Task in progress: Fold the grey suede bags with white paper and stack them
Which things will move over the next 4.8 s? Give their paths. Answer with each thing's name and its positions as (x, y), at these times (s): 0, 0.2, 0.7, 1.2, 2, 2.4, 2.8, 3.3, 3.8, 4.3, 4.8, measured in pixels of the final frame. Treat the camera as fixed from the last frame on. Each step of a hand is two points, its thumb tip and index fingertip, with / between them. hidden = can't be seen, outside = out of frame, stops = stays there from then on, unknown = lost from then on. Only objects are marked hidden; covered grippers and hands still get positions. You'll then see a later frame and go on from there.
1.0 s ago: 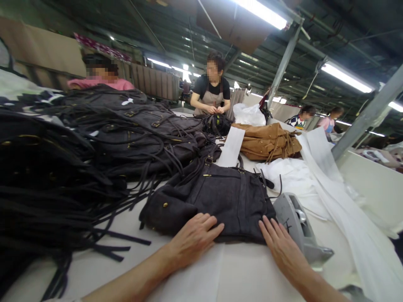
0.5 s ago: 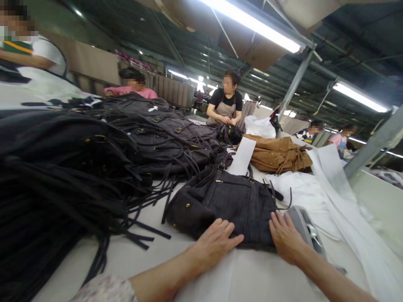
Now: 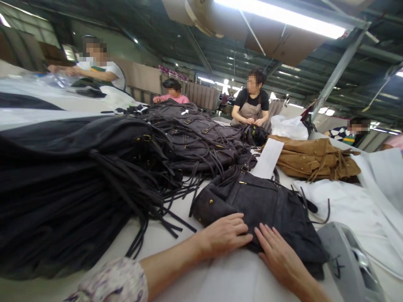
left hand: (246, 242)/(254, 240) (222, 218)/(232, 197) (207, 210)/(210, 189) (224, 219)/(228, 203) (201, 205)/(208, 200) (193, 206)/(198, 205) (217, 244)/(225, 240) (221, 233)/(222, 233) (224, 228)/(228, 225) (224, 232)/(220, 234) (227, 232)/(228, 232)
right hand: (264, 251)/(256, 231) (266, 248)/(256, 233) (266, 247)/(254, 234) (268, 248)/(258, 238) (271, 249)/(259, 236) (270, 257)/(255, 241) (270, 254)/(256, 238) (269, 252)/(256, 239) (270, 252)/(255, 239) (268, 250)/(253, 240) (257, 244)/(238, 233)

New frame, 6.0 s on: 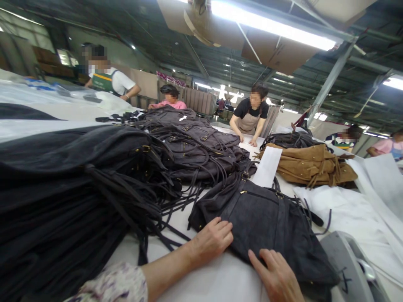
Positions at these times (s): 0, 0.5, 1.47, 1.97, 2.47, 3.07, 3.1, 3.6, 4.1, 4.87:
dark grey suede bag: (261, 225) (264, 231) (253, 215) hidden hidden (258, 231) (257, 231) (258, 231) (259, 232) (265, 239)
white paper strip: (268, 167) (268, 167) (268, 167) (267, 174) (266, 183) (255, 215) (255, 216) (254, 223) (255, 224) (262, 234)
left hand: (231, 239)/(232, 239) (232, 242)/(238, 238) (261, 250)/(265, 228) unknown

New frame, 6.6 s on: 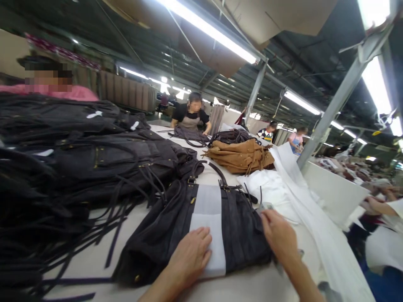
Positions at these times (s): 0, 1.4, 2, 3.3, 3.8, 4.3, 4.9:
left hand: (209, 251)/(212, 244) (213, 261)/(214, 252) (215, 263)/(216, 249) (213, 265)/(216, 247) (213, 267)/(215, 249) (210, 255)/(215, 246) (211, 251)/(215, 245)

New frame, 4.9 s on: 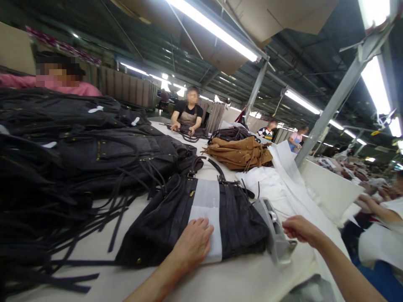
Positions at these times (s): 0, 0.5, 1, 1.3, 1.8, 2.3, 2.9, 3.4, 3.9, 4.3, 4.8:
white paper strip: (206, 215) (206, 215) (204, 218) (204, 220) (204, 219) (204, 218) (204, 217) (204, 218) (204, 218) (203, 219) (204, 228)
piece of clear tape: (281, 226) (293, 259) (236, 239) (192, 213) (195, 214) (195, 213) (201, 215) (200, 216) (202, 216) (200, 216) (195, 214)
left hand: (209, 240)/(213, 235) (209, 242)/(212, 238) (213, 253)/(212, 242) (214, 253)/(212, 242) (211, 253)/(212, 237) (212, 254)/(211, 242) (213, 254)/(210, 241) (213, 254)/(211, 241) (212, 253)/(211, 241) (211, 254)/(210, 241) (168, 214)/(174, 214)
right hand: (282, 222)/(288, 230) (295, 262)/(307, 270) (237, 240)/(240, 236) (194, 204)/(200, 203) (196, 207)/(201, 208) (195, 208)/(198, 206) (203, 202)/(205, 196) (199, 205)/(201, 201) (200, 204)/(201, 200) (203, 204)/(200, 202) (194, 222)/(188, 224)

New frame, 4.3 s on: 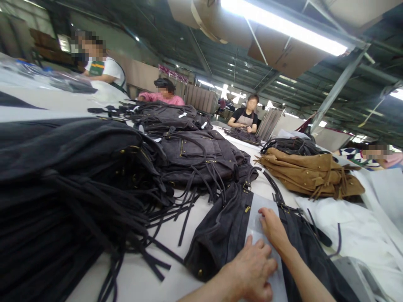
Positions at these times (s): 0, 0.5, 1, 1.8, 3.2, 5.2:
dark grey suede bag: (261, 250) (261, 250) (263, 248) (267, 249) (267, 244) (254, 232)
white paper strip: (262, 237) (267, 228) stops
piece of clear tape: (257, 230) (256, 220) stops
left hand: (274, 291)/(270, 270) (237, 224)/(242, 226) (203, 232)/(208, 225) (213, 244)/(214, 238) (227, 193)/(225, 196) (328, 254)/(335, 264)
right hand: (261, 217)/(258, 213) (260, 244)/(251, 240) (221, 241)/(209, 233) (214, 259)/(231, 230) (202, 278)/(195, 254) unknown

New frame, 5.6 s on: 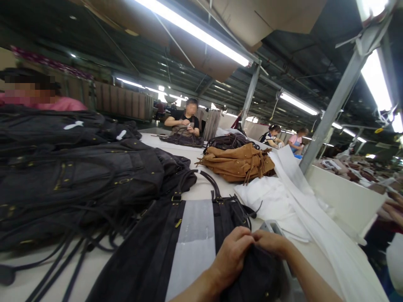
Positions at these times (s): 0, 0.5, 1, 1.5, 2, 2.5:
dark grey suede bag: (192, 256) (195, 254) (194, 257) (192, 266) stops
grey tape dispenser: (280, 256) (280, 256) (280, 256) (280, 256) (284, 258) (292, 256)
left hand: (249, 246)/(257, 249) (252, 273)/(258, 258) (252, 277)/(257, 261) (259, 280)/(270, 261) (258, 278)/(269, 259) (259, 279)/(271, 262)
right hand: (251, 242)/(253, 245) (235, 220)/(243, 215) (238, 222)/(235, 214) (251, 217)/(254, 219) outside/(278, 252) (279, 287)/(270, 265)

